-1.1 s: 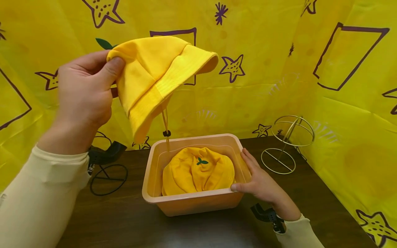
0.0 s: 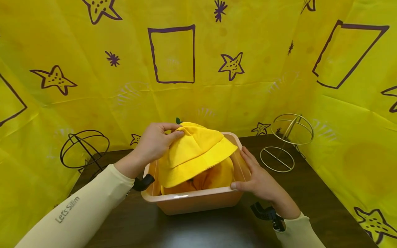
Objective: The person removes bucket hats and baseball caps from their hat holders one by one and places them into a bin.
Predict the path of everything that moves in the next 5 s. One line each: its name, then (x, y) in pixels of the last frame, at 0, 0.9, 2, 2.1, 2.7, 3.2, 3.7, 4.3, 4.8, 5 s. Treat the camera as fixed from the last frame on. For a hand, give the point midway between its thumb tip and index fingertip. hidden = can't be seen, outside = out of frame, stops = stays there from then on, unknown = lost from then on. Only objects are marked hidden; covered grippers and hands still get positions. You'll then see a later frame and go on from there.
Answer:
yellow bucket hat with green sprout: (195, 152) (206, 152) (208, 167) (208, 167) (209, 169) (210, 170) (211, 171) (211, 171) (210, 170) (208, 169)
left hand: (182, 131) (194, 159) (199, 177) (199, 178) (208, 179) (209, 183) (209, 186) (209, 187) (209, 186) (212, 183)

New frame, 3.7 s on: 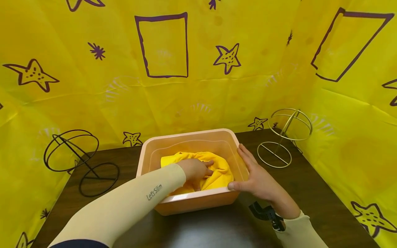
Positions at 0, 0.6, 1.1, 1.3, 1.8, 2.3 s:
yellow bucket hat with green sprout: (207, 169) (208, 169) (206, 168) (204, 168) (196, 166) (196, 166)
left hand: (205, 185) (206, 186) (205, 185) (208, 182) (183, 177) unknown

